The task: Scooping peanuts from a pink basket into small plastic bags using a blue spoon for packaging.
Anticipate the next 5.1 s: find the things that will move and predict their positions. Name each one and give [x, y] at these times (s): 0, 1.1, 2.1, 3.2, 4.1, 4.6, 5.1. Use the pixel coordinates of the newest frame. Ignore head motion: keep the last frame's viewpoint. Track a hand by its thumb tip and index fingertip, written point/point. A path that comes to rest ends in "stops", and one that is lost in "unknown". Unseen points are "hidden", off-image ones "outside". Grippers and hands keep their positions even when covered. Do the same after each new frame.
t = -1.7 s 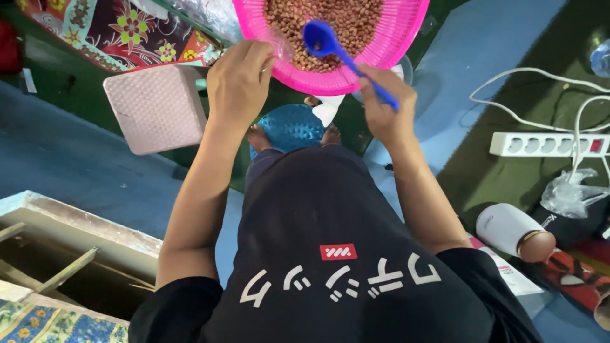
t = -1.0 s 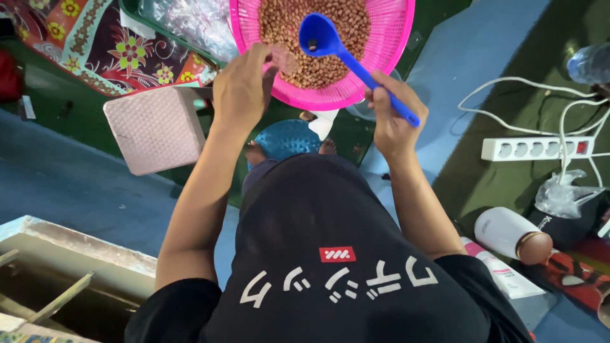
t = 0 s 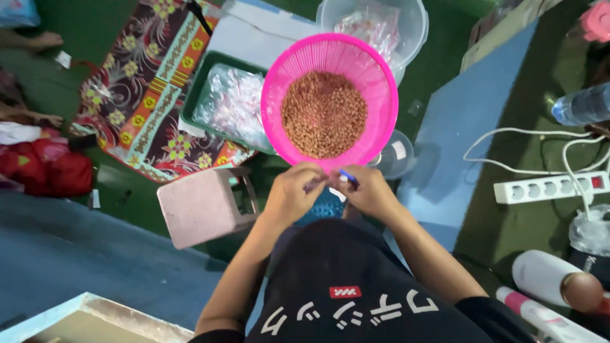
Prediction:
blue plastic spoon: [351, 179] [537, 126] [378, 184] [348, 191] [341, 195] [353, 197] [349, 184]
small clear plastic bag: [330, 180] [583, 111] hidden hidden hidden hidden hidden
small clear plastic bag: hidden hidden [341, 183] [305, 184] [310, 178] [320, 192] [320, 189]
left hand: [326, 181]/[322, 181] [308, 177]/[304, 168] [327, 180]/[327, 175] [291, 179]/[290, 176] [309, 194]/[307, 191] [322, 202]/[319, 200] [322, 204]/[317, 195]
right hand: [335, 185]/[335, 170] [553, 112]/[566, 106] [349, 178]/[350, 175] [319, 189]/[323, 185] [310, 189]/[316, 185] [324, 197]/[325, 191] [325, 192]/[327, 191]

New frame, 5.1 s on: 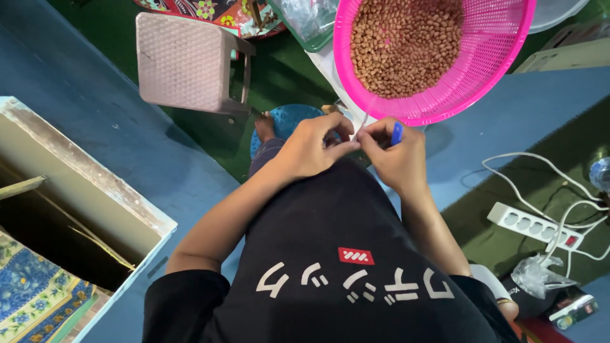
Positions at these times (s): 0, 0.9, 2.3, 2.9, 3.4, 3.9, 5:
blue plastic spoon: [394, 139] [390, 126] [395, 75] [424, 82] [459, 91] [434, 93] [407, 146]
small clear plastic bag: [360, 128] [360, 134] [334, 80] [353, 65] [379, 54] [381, 55] [377, 130]
left hand: [355, 145]/[355, 134] [343, 138]/[344, 141] [328, 86]/[333, 83] [350, 68]/[353, 67] [384, 60]/[371, 46] [381, 64]/[379, 42] [373, 128]/[378, 124]
right hand: [361, 132]/[364, 133] [367, 137]/[375, 133] [403, 100]/[405, 86] [445, 110]/[439, 96] [466, 125]/[465, 111] [424, 140]/[435, 126] [378, 133]/[381, 129]

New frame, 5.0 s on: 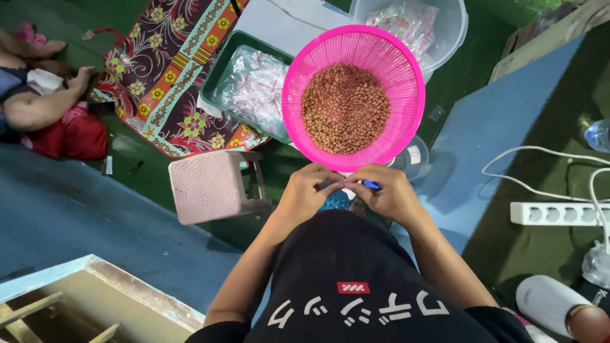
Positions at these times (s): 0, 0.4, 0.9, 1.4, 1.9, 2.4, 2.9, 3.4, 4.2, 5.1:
blue plastic spoon: [374, 186] [398, 185] [504, 107] [357, 180] [365, 189] [355, 192] [363, 183] [383, 201] [388, 197] [343, 127]
small clear plastic bag: [345, 183] [356, 186] [475, 41] hidden hidden hidden hidden hidden hidden hidden
small clear plastic bag: hidden hidden hidden [331, 174] [324, 175] [316, 184] [333, 179] [344, 179] [348, 191] [296, 203]
left hand: [343, 182]/[346, 177] [352, 188]/[349, 179] [313, 185]/[315, 177] [320, 172]/[319, 168] [318, 177]/[308, 163] [317, 193]/[313, 181] [327, 186]/[328, 181] [355, 194]/[349, 195] [333, 203]/[343, 201] [291, 206]/[291, 201]
right hand: [346, 184]/[347, 181] [364, 183]/[366, 183] [487, 84]/[505, 63] [332, 197]/[334, 168] [342, 166]/[341, 170] [320, 192]/[315, 187] [334, 188]/[344, 185] [350, 188]/[351, 187] [359, 189]/[368, 193] [356, 143]/[351, 131]

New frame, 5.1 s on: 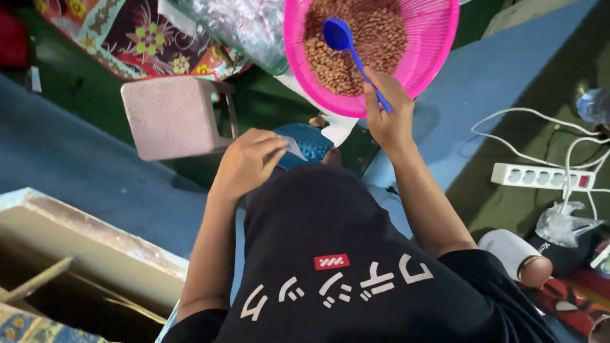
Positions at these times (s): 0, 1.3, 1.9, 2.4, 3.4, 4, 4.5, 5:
blue plastic spoon: [357, 61] [393, 79] [455, 137] [385, 134] outside [380, 149] [399, 181] [350, 158]
small clear plastic bag: [292, 148] [324, 65] [328, 62] [352, 128] hidden hidden hidden hidden
left hand: [286, 150]/[286, 145] [320, 72]/[315, 57] [335, 70]/[326, 67] [350, 127]/[352, 126] [369, 168]/[364, 152] [310, 162]/[306, 152] [217, 32]/[214, 27] unknown
right hand: [370, 83]/[367, 67] [407, 114]/[403, 98] [497, 190]/[467, 161] [359, 131]/[358, 124] outside [370, 151]/[378, 148] [376, 162]/[379, 169] [336, 160]/[341, 163]

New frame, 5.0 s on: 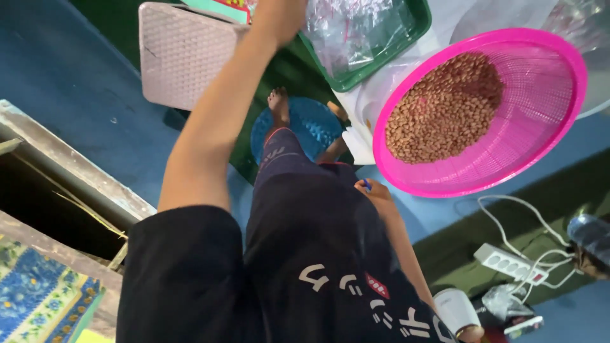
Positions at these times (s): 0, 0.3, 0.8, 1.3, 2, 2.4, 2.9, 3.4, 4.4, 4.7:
blue plastic spoon: [368, 187] [393, 201] [390, 189] [351, 166] [354, 174] [378, 182] [367, 191] [493, 188] [454, 174] [480, 198]
small clear plastic bag: hidden [330, 130] [365, 170] [330, 155] [329, 153] [349, 165] [342, 181] [340, 143] [395, 134] [406, 127]
right hand: [355, 185]/[357, 186] [369, 188]/[362, 181] [366, 179]/[366, 177] [339, 168]/[348, 155] [334, 156]/[337, 153] [350, 168]/[358, 170] [359, 193]/[360, 191] [510, 212]/[507, 196] [460, 202]/[462, 182] [478, 221]/[482, 205]

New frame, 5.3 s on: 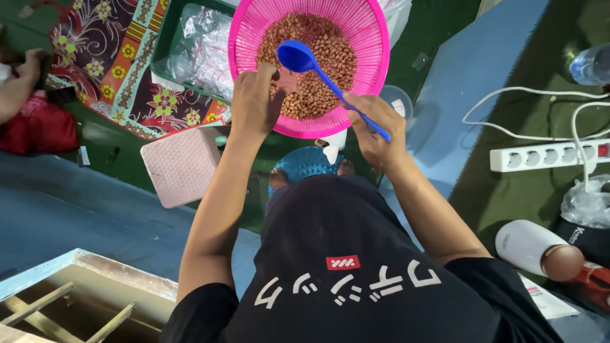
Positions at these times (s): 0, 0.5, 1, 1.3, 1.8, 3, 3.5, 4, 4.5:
blue plastic spoon: [332, 86] [382, 133] [337, 143] [343, 141] [426, 108] [391, 144] [370, 176] [356, 182] [338, 159]
small clear plastic bag: [284, 82] [278, 101] [309, 148] [314, 146] hidden hidden hidden hidden hidden
small clear plastic bag: hidden hidden hidden hidden hidden hidden hidden [219, 85] [310, 164]
left hand: [284, 90]/[276, 77] [287, 103]/[279, 104] [306, 153]/[307, 143] [316, 146]/[311, 147] [342, 154]/[334, 135] [235, 117]/[234, 102] [235, 100]/[238, 94] [212, 90]/[211, 82] [302, 170]/[304, 165]
right hand: [350, 109]/[344, 97] [391, 124]/[369, 122] [310, 153]/[308, 146] [318, 150]/[317, 144] [412, 88]/[410, 88] [376, 151]/[381, 150] [355, 181]/[363, 179] [329, 178]/[329, 171] [313, 168]/[311, 162]

